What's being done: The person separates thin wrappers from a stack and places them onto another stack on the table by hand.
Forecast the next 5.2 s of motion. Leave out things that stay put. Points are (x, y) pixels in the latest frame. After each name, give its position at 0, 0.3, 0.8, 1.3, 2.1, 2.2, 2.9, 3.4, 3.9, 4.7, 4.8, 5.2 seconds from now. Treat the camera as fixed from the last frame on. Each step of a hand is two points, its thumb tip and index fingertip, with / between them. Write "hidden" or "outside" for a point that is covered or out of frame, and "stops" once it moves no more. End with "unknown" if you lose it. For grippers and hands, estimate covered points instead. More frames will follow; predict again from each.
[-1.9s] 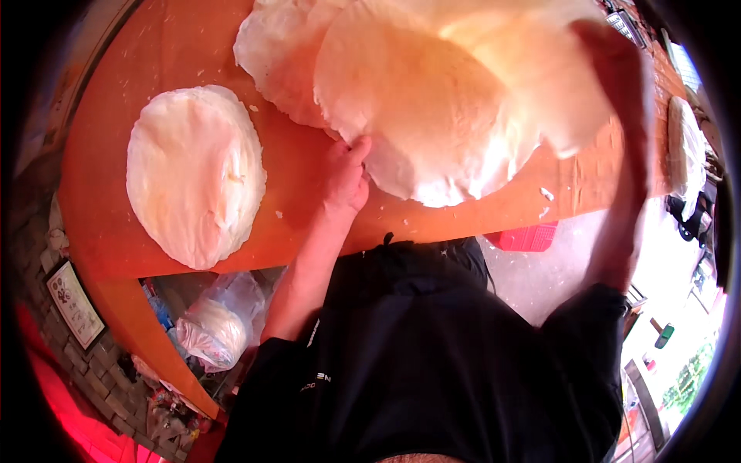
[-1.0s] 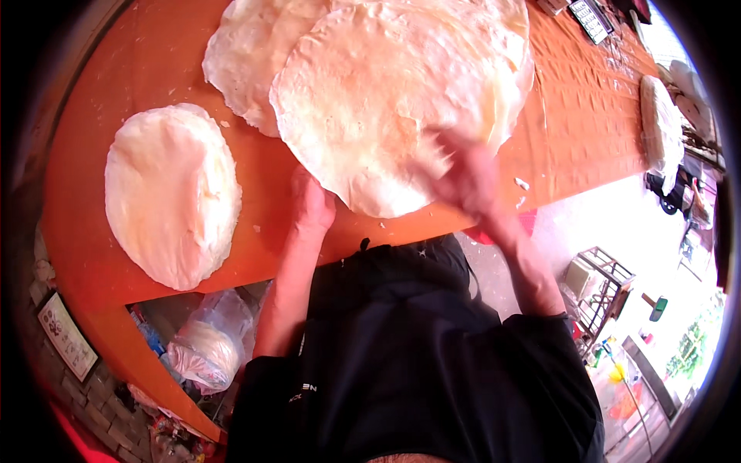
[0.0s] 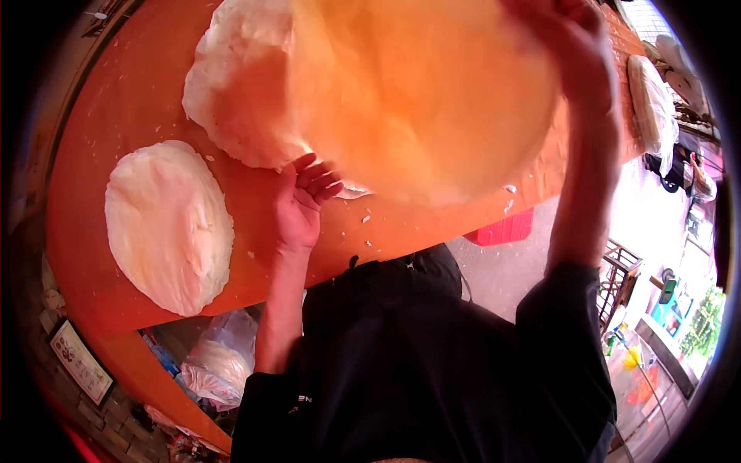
thin round wrapper: (423, 87) (404, 29) (406, 45) (428, 21) (297, 12) (290, 30) (292, 90) (300, 103) (304, 6) (345, 177) (344, 178) (302, 185)
left hand: (287, 170)/(309, 159) (288, 171)/(308, 164) (308, 177)/(325, 171) (297, 163)/(312, 159) (263, 146)/(270, 137) (261, 151)/(268, 140) (248, 149)/(261, 132) (294, 185)/(301, 172) (318, 213)/(344, 183) (308, 245)/(299, 220) (305, 249)/(302, 223) (222, 238)/(222, 224)
right hand: (518, 5)/outside (485, 27)/(487, 32) (478, 65)/(483, 72) outside outside outside (352, 57)/(365, 60) (356, 43)/(356, 49) (298, 5)/outside (455, 183)/(440, 166) (442, 178)/(443, 158) (361, 11)/outside

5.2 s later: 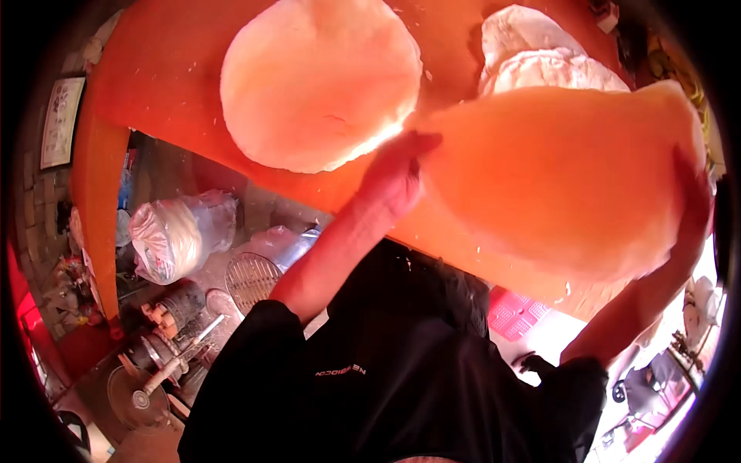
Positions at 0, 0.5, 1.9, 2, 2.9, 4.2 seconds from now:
thin round wrapper: (556, 179) (314, 69) (326, 77) stops
thin round wrapper: hidden (569, 140) (561, 148) (567, 147) (601, 175) (576, 170)
left hand: (423, 136)/(429, 127) (229, 113)/(229, 103) (356, 132)/(355, 118) (427, 171)/(429, 161) (530, 159)/(542, 158) (503, 171)/(507, 175)
right hand: (682, 183)/(686, 153) (413, 66)/(414, 64) (601, 206)/(597, 215) (599, 201)/(593, 209) (538, 219)/(556, 191) (505, 211)/(512, 198)

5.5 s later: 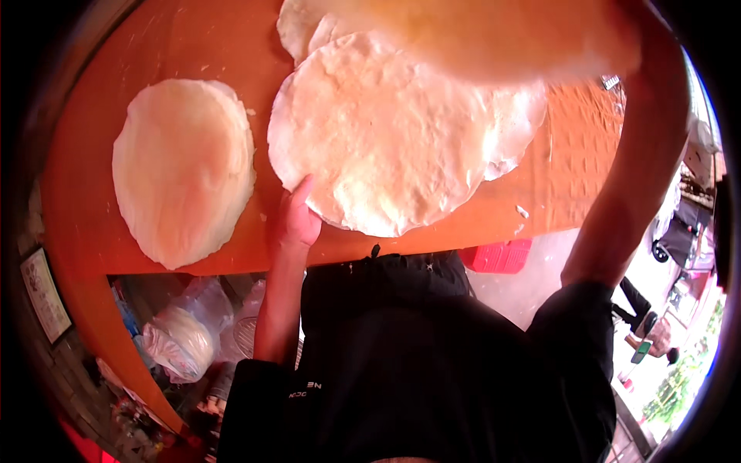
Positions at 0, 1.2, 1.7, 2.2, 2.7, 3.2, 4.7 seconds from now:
thin round wrapper: (380, 137) hidden (373, 137) (370, 133) (379, 114) (372, 148) (355, 117)
thin round wrapper: hidden (380, 123) (525, 70) (425, 73) stops
left hand: (309, 176)/(309, 157) (333, 175)/(325, 157) (330, 176)/(322, 161) (285, 180)/(315, 161) (285, 162)/(327, 146) (274, 162)/(288, 147) (234, 149)/(230, 136)

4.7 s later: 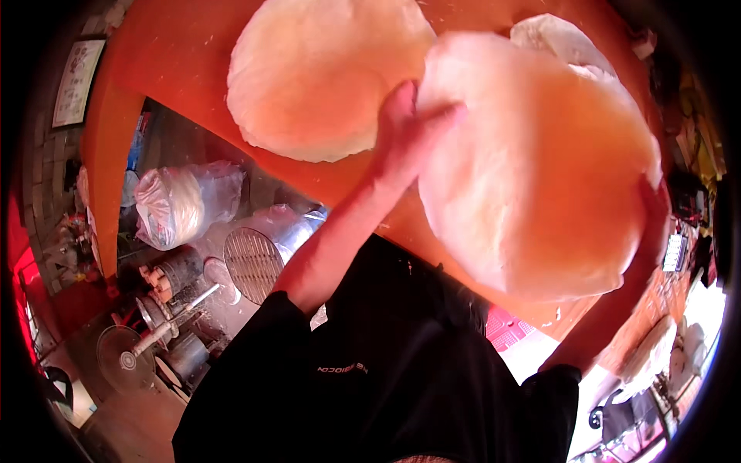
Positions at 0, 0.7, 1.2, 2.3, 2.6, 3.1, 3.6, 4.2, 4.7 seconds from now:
thin round wrapper: (538, 168) (330, 82) (333, 80) (336, 65) stops
thin round wrapper: (578, 168) (578, 168) (578, 168) (578, 168) (578, 168) (578, 168) (584, 167) (584, 199) (583, 189)
left hand: (454, 106)/(445, 88) (231, 87)/(224, 87) (251, 86)/(256, 84) (224, 149)/(240, 139) (386, 206)/(395, 207) (520, 202)/(519, 204) (564, 202)/(562, 207) (527, 208)/(527, 196) (509, 197)/(520, 195)
right hand: (638, 175)/(634, 161) (427, 36)/(460, 34) (413, 36)/(437, 20) (512, 107)/(532, 97) (542, 247)/(566, 224) (547, 252)/(570, 228) (559, 232)/(577, 218) (567, 265)/(566, 261) (566, 242)/(564, 242)

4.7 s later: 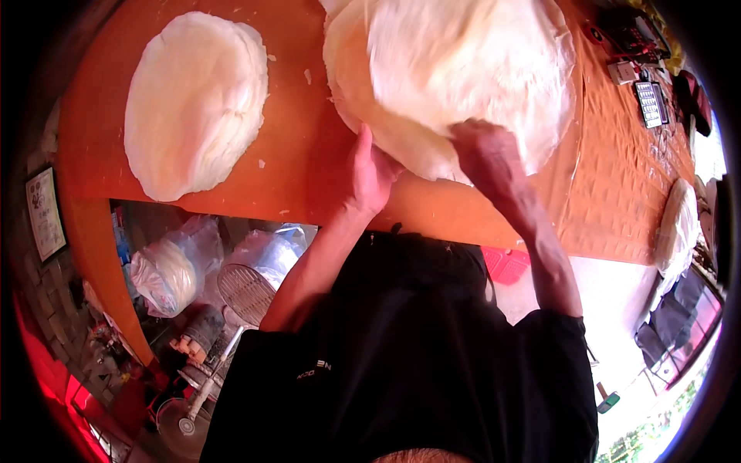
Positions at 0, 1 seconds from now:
left hand: (369, 125)/(395, 116) (445, 154)/(457, 142)

